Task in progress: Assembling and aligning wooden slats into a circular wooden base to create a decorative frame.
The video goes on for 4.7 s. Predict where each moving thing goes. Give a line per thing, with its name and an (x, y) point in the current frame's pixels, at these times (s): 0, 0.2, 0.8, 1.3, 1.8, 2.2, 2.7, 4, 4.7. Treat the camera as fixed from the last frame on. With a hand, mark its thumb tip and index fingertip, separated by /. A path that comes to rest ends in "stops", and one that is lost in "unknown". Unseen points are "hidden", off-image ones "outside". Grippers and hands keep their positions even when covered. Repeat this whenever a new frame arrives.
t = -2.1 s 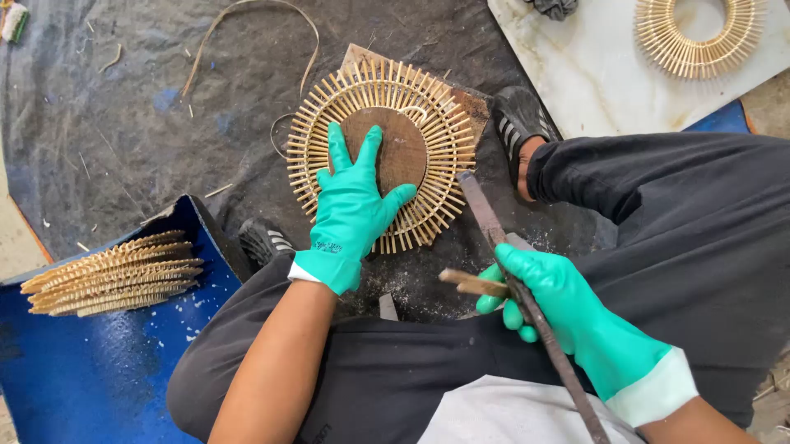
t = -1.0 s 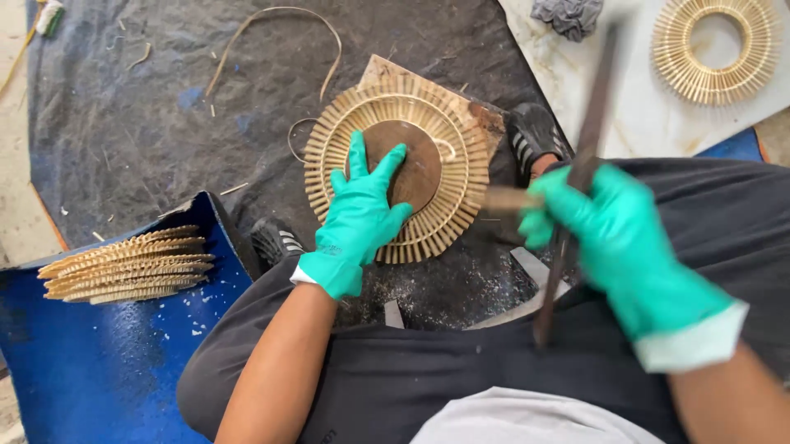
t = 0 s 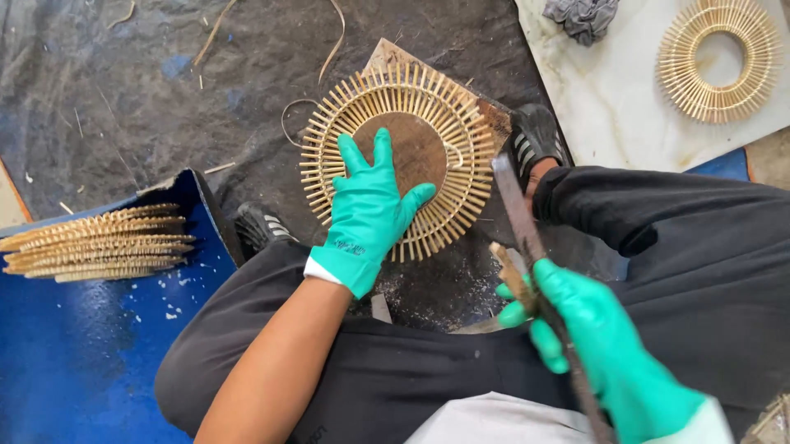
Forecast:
long flat metal bar: (551, 302) (529, 321) (593, 213) (546, 135) (555, 122) (547, 117) (619, 206) (558, 127) (553, 128)
thin wooden stick tool: (516, 279) (488, 281) (526, 219) (514, 161) (523, 141) (512, 142) (459, 211) (499, 164) (498, 165)
left hand: (429, 193)/(374, 130) (430, 190)/(371, 128) (414, 208)/(395, 140) (423, 203)/(387, 133) (416, 203)/(389, 134) (413, 207)/(391, 134) (411, 207)/(391, 134) (409, 211)/(389, 137) (417, 205)/(393, 135)
right hand: (545, 261)/(514, 291) (517, 271)/(496, 298) (565, 216)/(550, 219) (521, 150)/(534, 150) (527, 131)/(540, 132) (526, 132)/(532, 131) (504, 202)/(493, 188) (513, 163)/(532, 164) (513, 163)/(530, 162)

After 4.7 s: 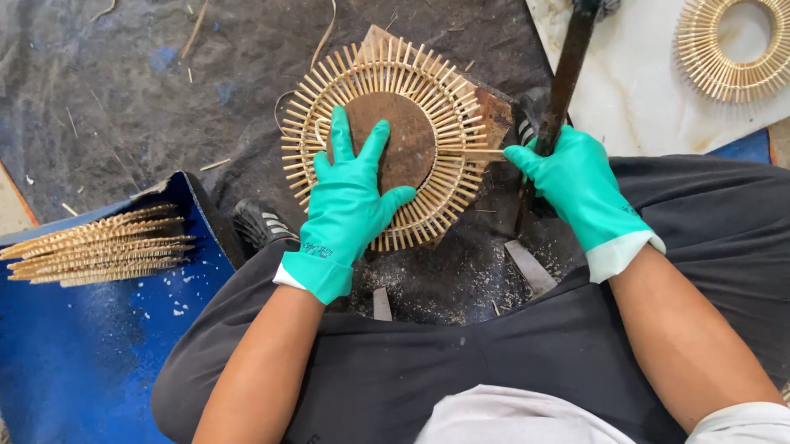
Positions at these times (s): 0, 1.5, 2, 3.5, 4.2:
round slatted frame with wooden center disc: (384, 144) (396, 145) (397, 146) (396, 158) (390, 162)
long flat metal bar: (554, 113) (582, 97) (585, 98) (587, 107) (660, 94)
thin wooden stick tool: (496, 154) (513, 143) (518, 139) (517, 152) (524, 132)
left hand: (410, 199)/(383, 125) (410, 204)/(396, 132) (408, 203)/(400, 138) (412, 209)/(387, 140) (409, 211)/(390, 143)
right hand: (511, 152)/(530, 151) (532, 138)/(543, 142) (533, 134)/(543, 141) (537, 143)/(547, 151) (563, 122)/(555, 124)

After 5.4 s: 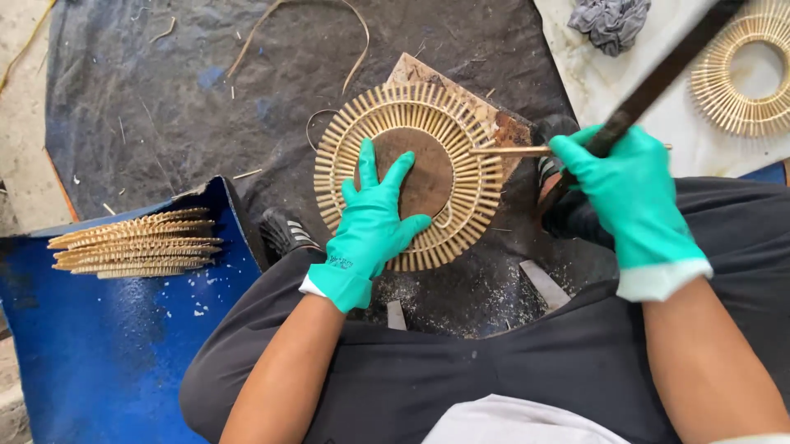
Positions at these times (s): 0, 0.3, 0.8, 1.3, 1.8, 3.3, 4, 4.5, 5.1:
round slatted frame with wooden center disc: (409, 174) (406, 175) (403, 173) (407, 175) (420, 193) (423, 192) (414, 186) (410, 185) (415, 180)
long flat metal bar: (639, 101) (575, 122) (649, 97) (657, 97) (598, 53) (522, 210) stops
thin wooden stick tool: (543, 150) (513, 162) (517, 128) (520, 118) (547, 98) hidden hidden (519, 156) (519, 156)
left hand: (423, 226)/(410, 157) (423, 229)/(410, 159) (418, 225)/(414, 159) (411, 232)/(421, 168) (339, 190)/(311, 161) (410, 202)/(357, 143) (388, 203)/(343, 144) (374, 186)/(328, 133) (384, 189)/(330, 135)
right hand: (557, 145)/(561, 150) (526, 157)/(539, 162) (549, 122)/(543, 123) (547, 111)/(555, 98) (558, 85)/(585, 101) (400, 123)/(428, 115) (420, 118)/(450, 117) (448, 104)/(482, 107) (473, 130)/(503, 148)

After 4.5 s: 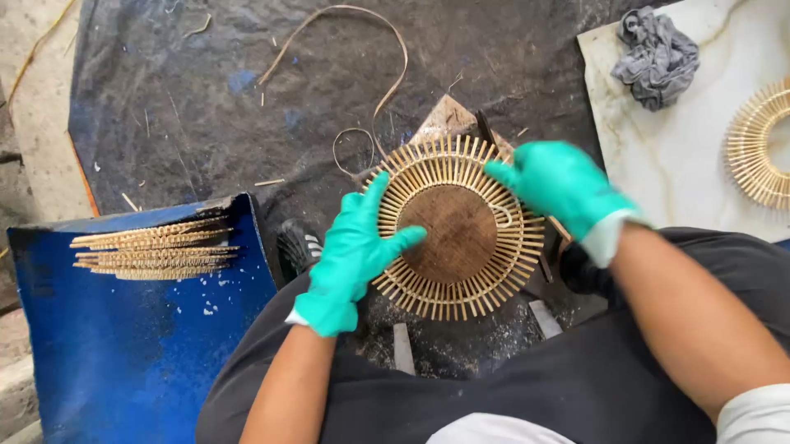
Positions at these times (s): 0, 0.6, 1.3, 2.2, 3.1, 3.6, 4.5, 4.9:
round slatted frame with wooden center disc: (447, 231) (453, 227) (456, 229) (449, 210) (444, 217) (442, 217) (438, 225) (451, 243)
left hand: (416, 230)/(377, 172) (425, 235)/(379, 175) (418, 252)/(365, 194) (403, 214)/(341, 170) (356, 201)/(336, 185) (358, 198)/(330, 180) (353, 194)/(341, 190) (341, 219)/(374, 229)
right hand: (493, 160)/(522, 163) (513, 187)/(536, 205) (515, 169)/(542, 174) (538, 136)/(560, 152) (573, 98)/(580, 119) (537, 135)/(555, 145) (511, 130)/(529, 148) (477, 210)/(501, 217)

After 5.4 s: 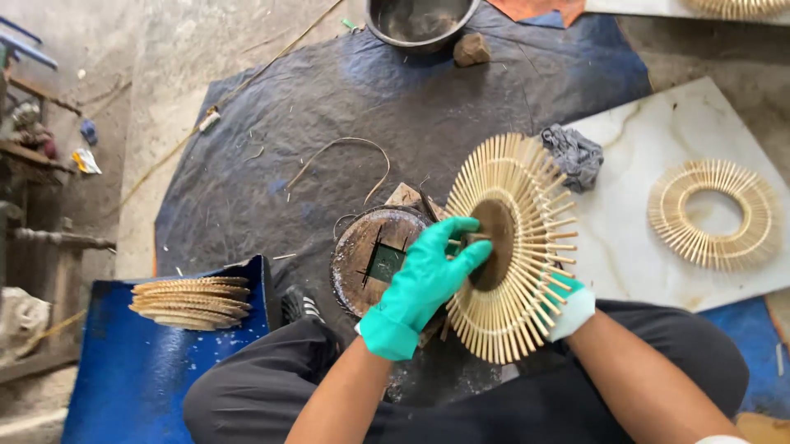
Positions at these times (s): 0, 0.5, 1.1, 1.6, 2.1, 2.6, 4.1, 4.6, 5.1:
round slatted frame with wooden center disc: (504, 247) (373, 254) (371, 255) (376, 257) (373, 263) (386, 253) (382, 252) (376, 252) (372, 256)
long flat metal bar: (428, 207) (428, 207) (444, 275) (442, 272) (418, 312) (565, 334) (443, 368) (433, 364) (425, 363)
left hand: (482, 249)/(474, 227) (374, 253)/(365, 237) (390, 279)/(380, 226) (377, 291)/(402, 241) (399, 290)/(388, 235) (410, 274)/(366, 227) (405, 283)/(380, 228) (409, 273)/(383, 223) (399, 286)/(390, 227)
right hand: (498, 233)/(481, 246) (462, 271)/(474, 292) (466, 292)/(478, 299) (461, 286)/(467, 295) (471, 271)/(462, 272) (587, 283)/(589, 257) (486, 303)/(472, 295) (486, 306)/(480, 299) (476, 308)/(471, 297)

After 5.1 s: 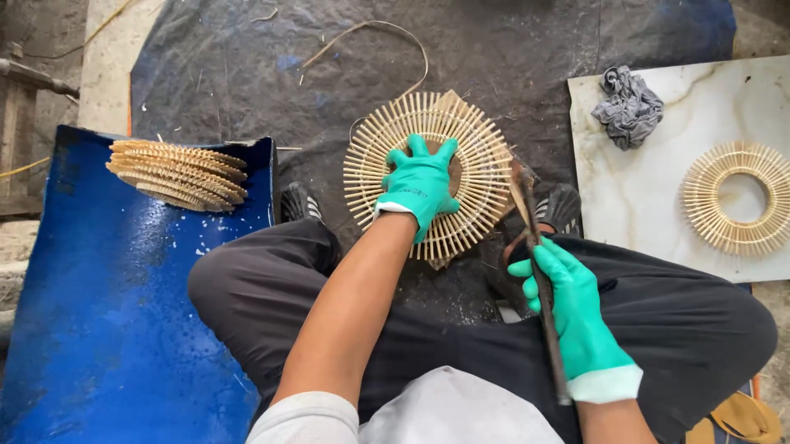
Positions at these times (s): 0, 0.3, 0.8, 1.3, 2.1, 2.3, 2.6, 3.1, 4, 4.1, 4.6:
left hand: (452, 212)/(453, 146) (447, 214)/(459, 144) (457, 202)/(453, 140) (454, 208)/(461, 144) (454, 208)/(459, 140) (454, 208)/(464, 144) (456, 201)/(464, 145) (461, 201)/(459, 142) (460, 200)/(459, 143) (461, 197)/(462, 144) (450, 209)/(458, 134)

